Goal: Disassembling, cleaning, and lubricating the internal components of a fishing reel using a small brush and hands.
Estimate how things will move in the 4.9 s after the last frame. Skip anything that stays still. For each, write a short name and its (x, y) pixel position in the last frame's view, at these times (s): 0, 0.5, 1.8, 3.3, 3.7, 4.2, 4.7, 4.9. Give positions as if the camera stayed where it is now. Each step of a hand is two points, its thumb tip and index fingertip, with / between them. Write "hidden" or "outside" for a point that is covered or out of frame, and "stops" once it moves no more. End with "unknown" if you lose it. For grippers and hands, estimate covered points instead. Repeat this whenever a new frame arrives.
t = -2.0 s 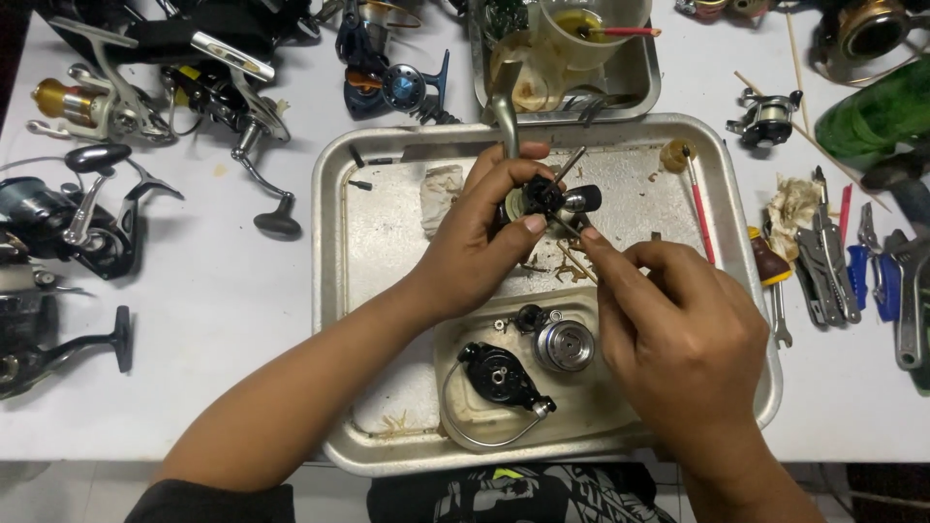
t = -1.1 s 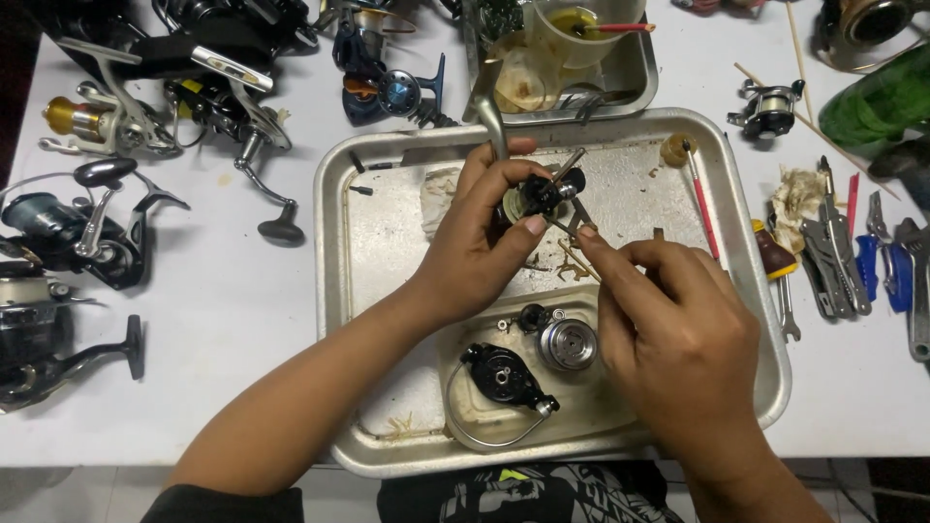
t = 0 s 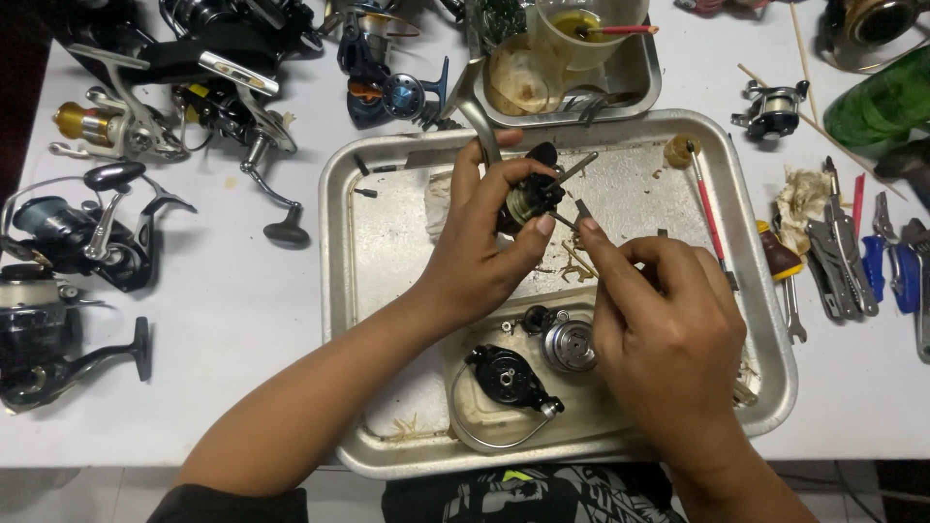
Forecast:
right hand: (610, 259)/(585, 223) (613, 260)/(583, 212) (628, 270)/(586, 217) (621, 264)/(582, 215) (615, 264)/(586, 215) (624, 259)/(594, 209) (611, 256)/(588, 206) (612, 247)/(588, 205)

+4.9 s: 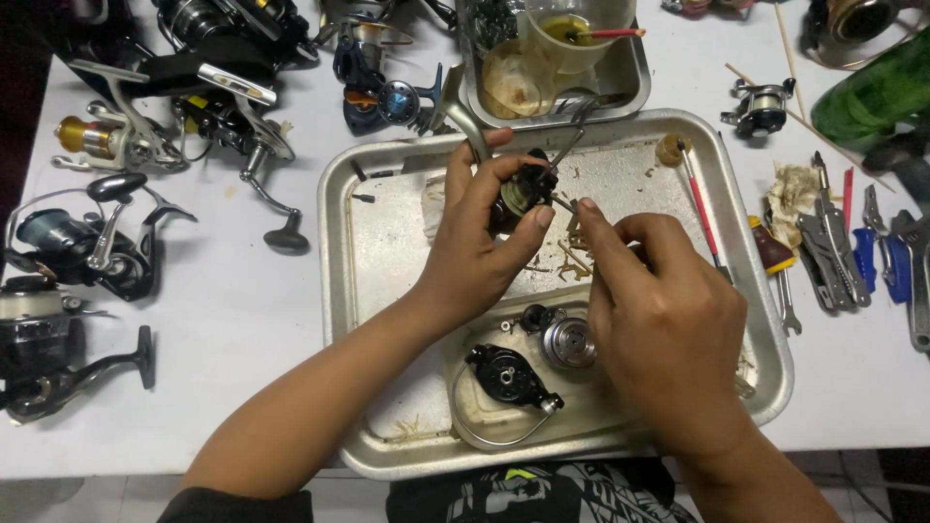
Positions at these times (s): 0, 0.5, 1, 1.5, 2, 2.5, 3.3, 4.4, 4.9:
spinning reel body with shaft and crank: (520, 190) (522, 190) (523, 193) (522, 191) (522, 189) (526, 200) (520, 199) (540, 236) (543, 240)
red-handled screwdriver: (564, 205) (563, 200) (563, 199) (558, 198) (561, 203) (565, 208) (652, 276) stops
left hand: (547, 212)/(544, 169) (548, 209)/(539, 167) (554, 217)/(543, 170) (549, 214)/(537, 168) (550, 213)/(536, 163) (553, 222)/(547, 171) (534, 220)/(544, 182) (562, 265)/(579, 220) (561, 271)/(582, 220)
right hand: (607, 244)/(582, 203) (599, 249)/(574, 193) (608, 248)/(571, 191) (601, 247)/(568, 184) (602, 251)/(565, 179) (625, 265)/(580, 198) (677, 260)/(685, 235) (582, 250)/(578, 224) (585, 255)/(576, 230)

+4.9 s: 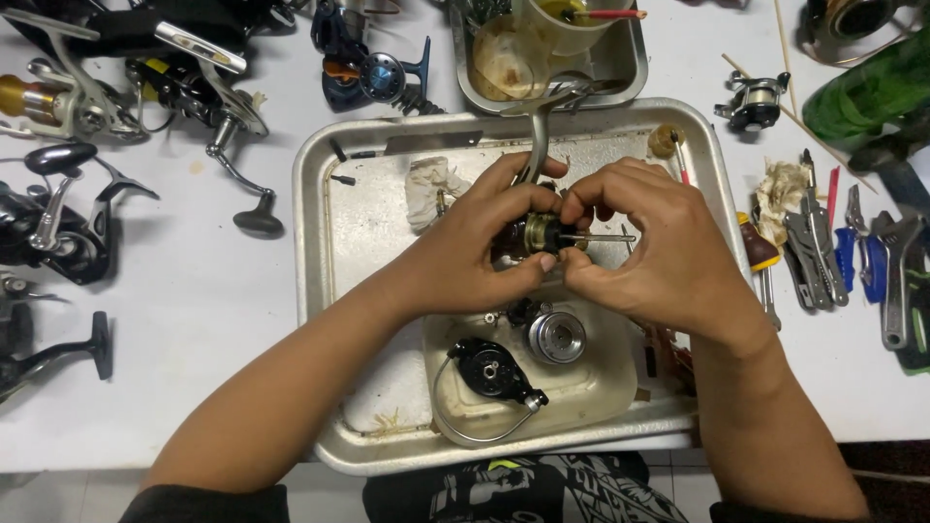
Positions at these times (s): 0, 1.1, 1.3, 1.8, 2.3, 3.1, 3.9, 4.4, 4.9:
spinning reel body with shaft and crank: (532, 232) (518, 226) (522, 227) (533, 234) (537, 239) (509, 221) (509, 220) (520, 236) (522, 231)
small black ring: (567, 237) (550, 236) (554, 236) (564, 241) (567, 250) (692, 246) (569, 305) stops
left hand: (550, 265)/(573, 212) (534, 260)/(552, 216) (535, 256)/(557, 217) (539, 271)/(558, 216) (545, 277)/(563, 220) (523, 250)/(547, 208) (511, 253)/(544, 205) (530, 266)/(554, 221) (526, 263)/(554, 216)
right hand: (576, 249)/(568, 223) (542, 253)/(548, 218) (545, 251)/(556, 217) (562, 247)/(571, 227) (562, 253)/(567, 226) (684, 261)/(701, 214) (610, 272)/(610, 245) (551, 238)/(551, 225) (561, 224)/(558, 211)

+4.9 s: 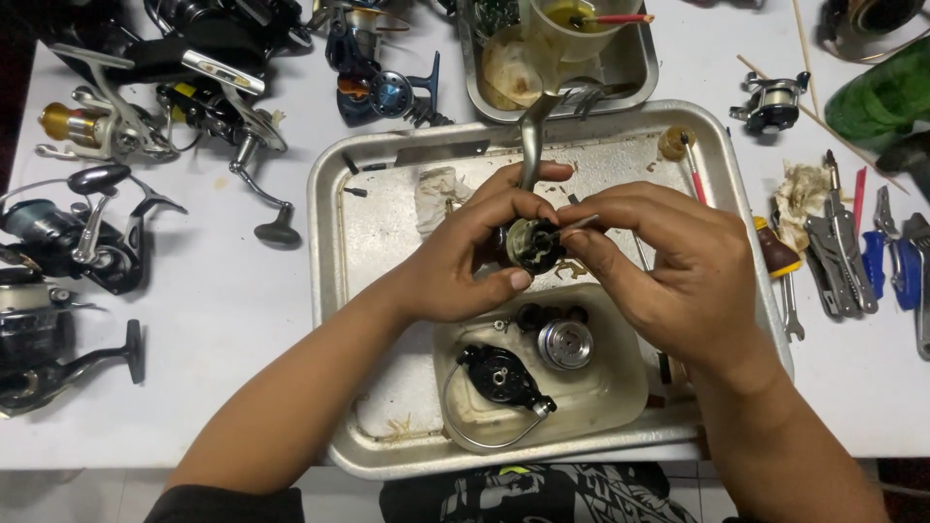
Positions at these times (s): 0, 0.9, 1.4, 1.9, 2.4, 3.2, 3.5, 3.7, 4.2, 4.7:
spinning reel body with shaft and crank: (527, 241) (520, 222) (527, 229) (533, 233) (529, 231) (526, 227) (526, 225) (520, 217) (511, 212) (399, 175)
cylindrical metal clutch bearing: hidden hidden (557, 222) (563, 228) (568, 225) (607, 211) (629, 205) (648, 206) (666, 313) (563, 212)
left hand: (530, 272)/(560, 226) (534, 253)/(554, 199) (544, 262)/(562, 199) (545, 268)/(565, 203) (543, 267)/(563, 200) (540, 260)/(561, 201) (537, 260)/(559, 201) (532, 253)/(554, 193) (523, 243)/(540, 186) (405, 215)/(416, 130)
right hand: (564, 234)/(562, 221) (547, 249)/(555, 229) (565, 237)/(569, 233) (567, 246)/(574, 243) (575, 237)/(581, 241) (612, 225)/(631, 229) (641, 217)/(653, 221) (661, 220)/(675, 218) (672, 325)/(688, 320) (570, 225)/(577, 223)

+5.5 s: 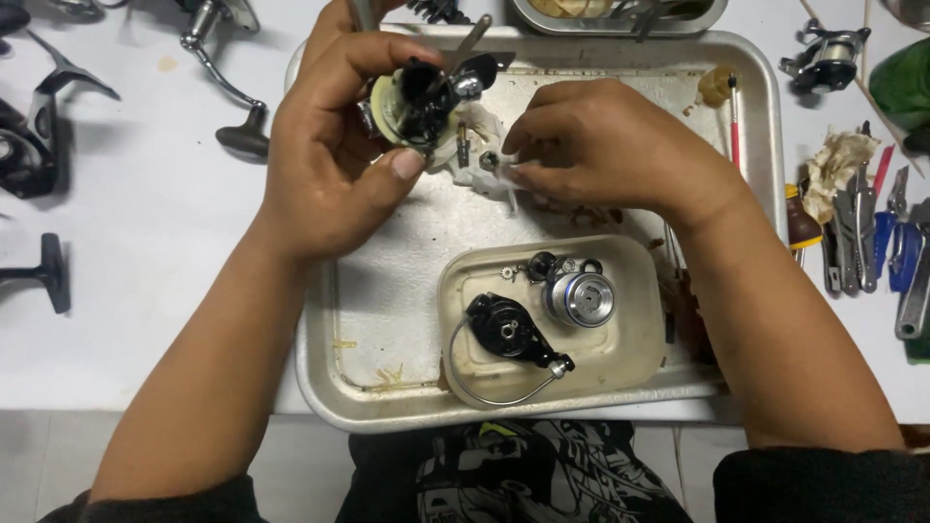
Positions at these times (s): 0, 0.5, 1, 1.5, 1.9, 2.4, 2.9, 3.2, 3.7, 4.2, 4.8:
spinning reel body with shaft and crank: (408, 105) (423, 111) (400, 117) (372, 138) (358, 154) (363, 163) (356, 173) (351, 177) (346, 166) (338, 166) (330, 155)
left hand: (416, 153)/(424, 63) (450, 155)/(436, 72) (431, 159)/(415, 80) (399, 175)/(389, 105) (384, 190)/(370, 128) (385, 196)/(365, 139) (373, 200)/(352, 150) (367, 200)/(352, 157) (368, 197)/(348, 150) (362, 200)/(344, 156) (364, 212)/(317, 124)
right hand: (513, 177)/(511, 158) (724, 185)/(732, 160) (701, 216)/(706, 172) (692, 220)/(694, 176) (686, 221)/(689, 181) (685, 216)/(690, 183) (688, 217)/(683, 193) (685, 217)/(684, 207) (681, 215)/(674, 213) (679, 222)/(673, 212) (692, 206)/(686, 197)

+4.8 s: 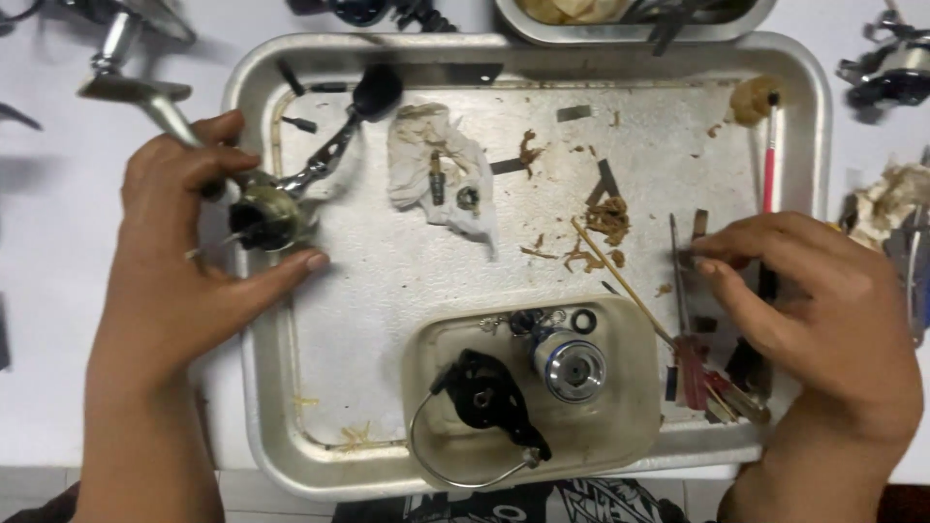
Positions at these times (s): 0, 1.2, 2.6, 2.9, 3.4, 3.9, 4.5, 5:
small silver ball bearing: (557, 317) (557, 317) hidden hidden hidden (674, 123) (638, 119) (634, 139)
small red-handled brush: (769, 177) (769, 177) (769, 177) (769, 177) (769, 177) (782, 174) (889, 131) outside
left hand: (317, 268)/(256, 168) (170, 364)/(81, 283) (570, 343)/(546, 350) (537, 357)/(535, 354) (639, 371)/(604, 356) (708, 138)/(704, 115) (648, 128)/(658, 111) (648, 163)/(660, 128)
right hand: (707, 263)/(702, 249) (651, 403)/(639, 362) (730, 370)/(759, 334) (799, 334)/(816, 325) (911, 264)/(915, 255) (771, 188)/(787, 195) (877, 122)/(873, 104) outside

